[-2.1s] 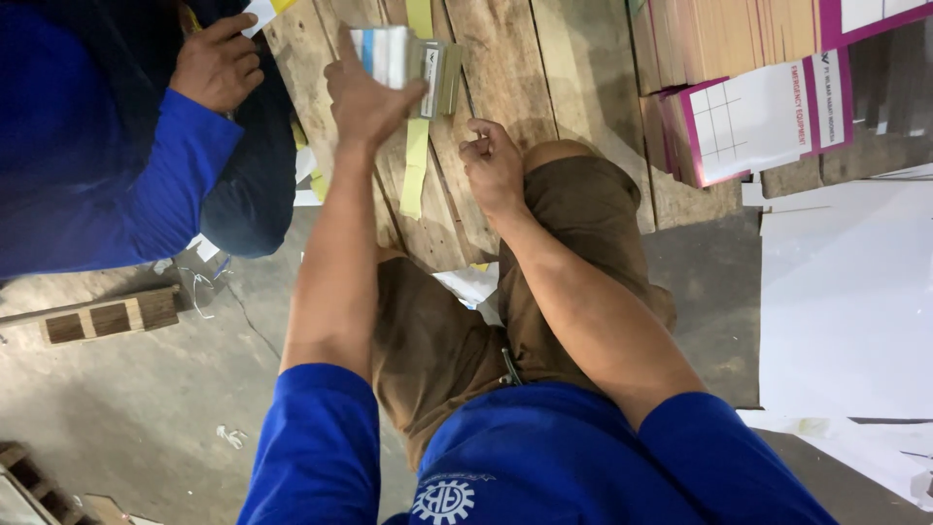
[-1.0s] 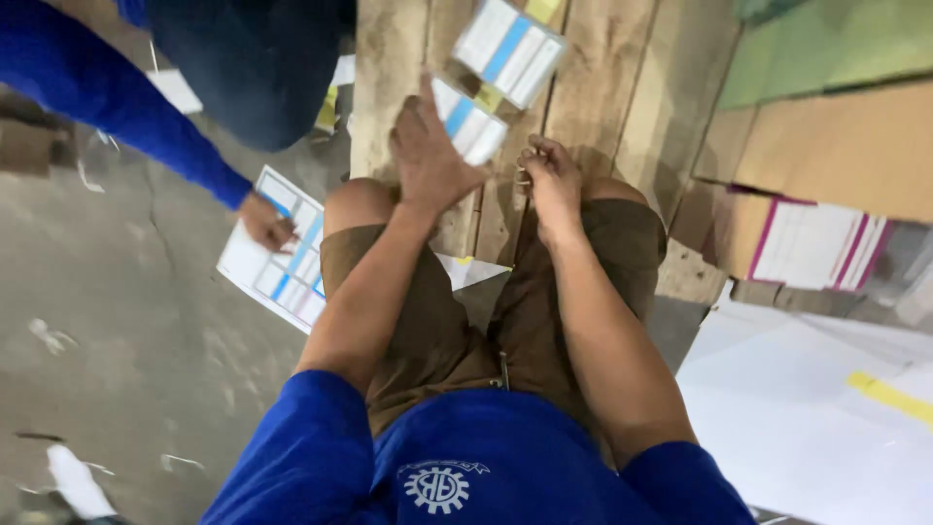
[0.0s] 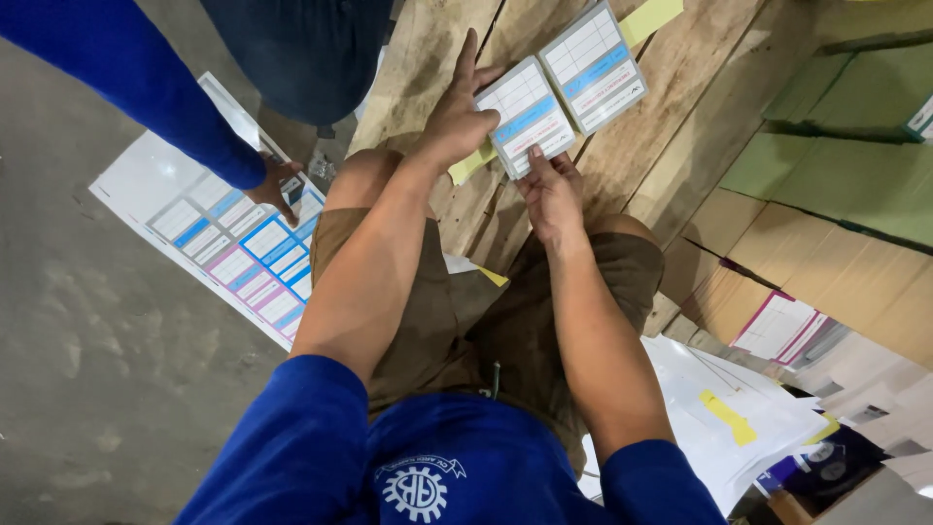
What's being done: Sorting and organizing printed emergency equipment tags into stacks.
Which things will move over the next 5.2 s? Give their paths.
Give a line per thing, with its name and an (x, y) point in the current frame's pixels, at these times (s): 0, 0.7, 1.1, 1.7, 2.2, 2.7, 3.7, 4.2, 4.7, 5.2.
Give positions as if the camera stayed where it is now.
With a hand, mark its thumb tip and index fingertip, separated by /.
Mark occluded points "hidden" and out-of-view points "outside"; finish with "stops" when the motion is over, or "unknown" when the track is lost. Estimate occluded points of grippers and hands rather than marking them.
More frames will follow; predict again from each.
stack of white tags with blue stripe: (525, 118) (543, 128) (611, 77) (581, 97) stops
left hand: (493, 118)/(467, 29) (458, 78)/(449, 34) (544, 162)/(525, 121) (361, 331)/(360, 315) (343, 331)/(306, 301) (338, 329)/(307, 299) stops
right hand: (537, 148)/(533, 140) (559, 158)/(564, 143) (649, 83)/(643, 67) (677, 132)/(671, 118) (720, 240)/(742, 210) (664, 239)/(691, 222) (656, 255)/(664, 242) (664, 251)/(675, 239) (650, 258)/(662, 246) (655, 253)/(667, 241)

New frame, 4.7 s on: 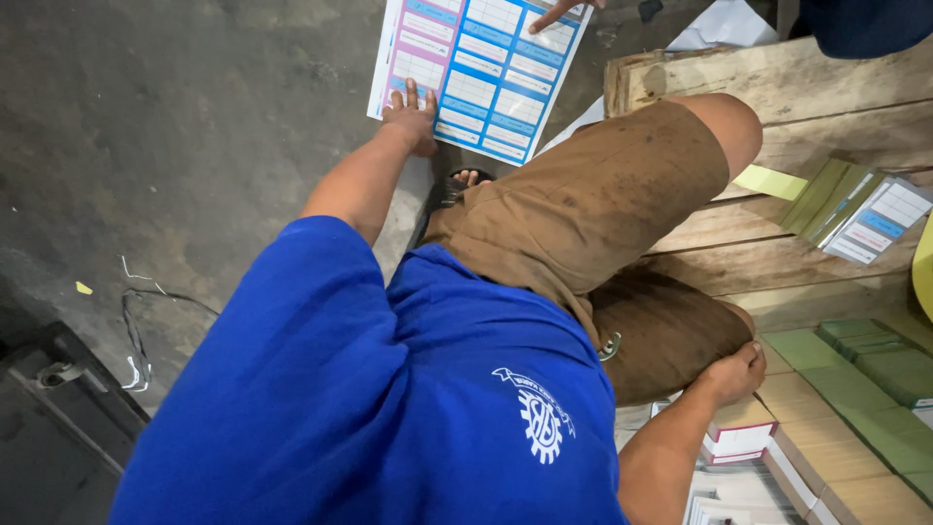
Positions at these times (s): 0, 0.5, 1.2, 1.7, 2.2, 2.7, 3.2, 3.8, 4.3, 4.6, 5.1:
left hand: (428, 146)/(430, 89) (425, 147)/(430, 89) (431, 127)/(418, 63) (426, 122)/(417, 61) (420, 127)/(417, 62) (425, 125)/(417, 63) (426, 125)/(417, 64) stops

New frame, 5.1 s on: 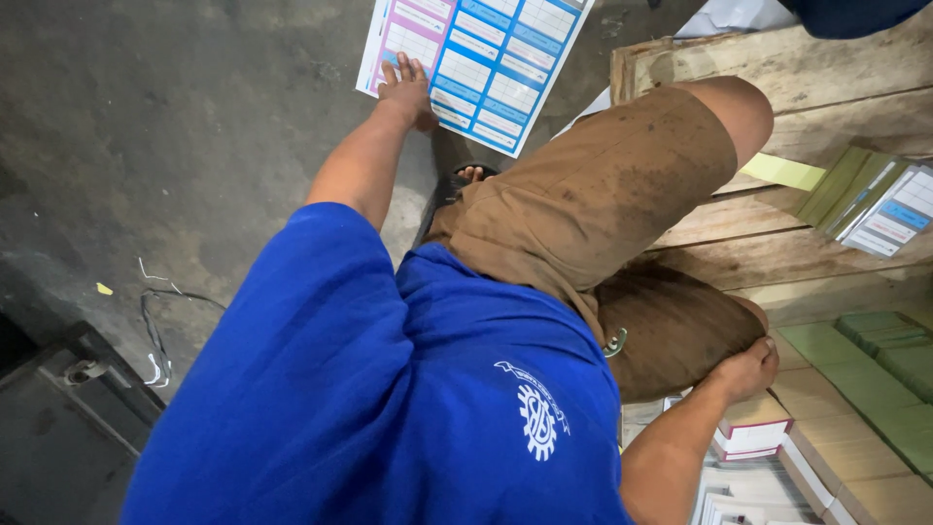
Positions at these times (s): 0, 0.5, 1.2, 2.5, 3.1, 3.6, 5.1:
left hand: (431, 123)/(412, 58) (429, 125)/(413, 57) (434, 123)/(411, 57) (425, 72)/(417, 63) outside outside (494, 121)/(510, 64)

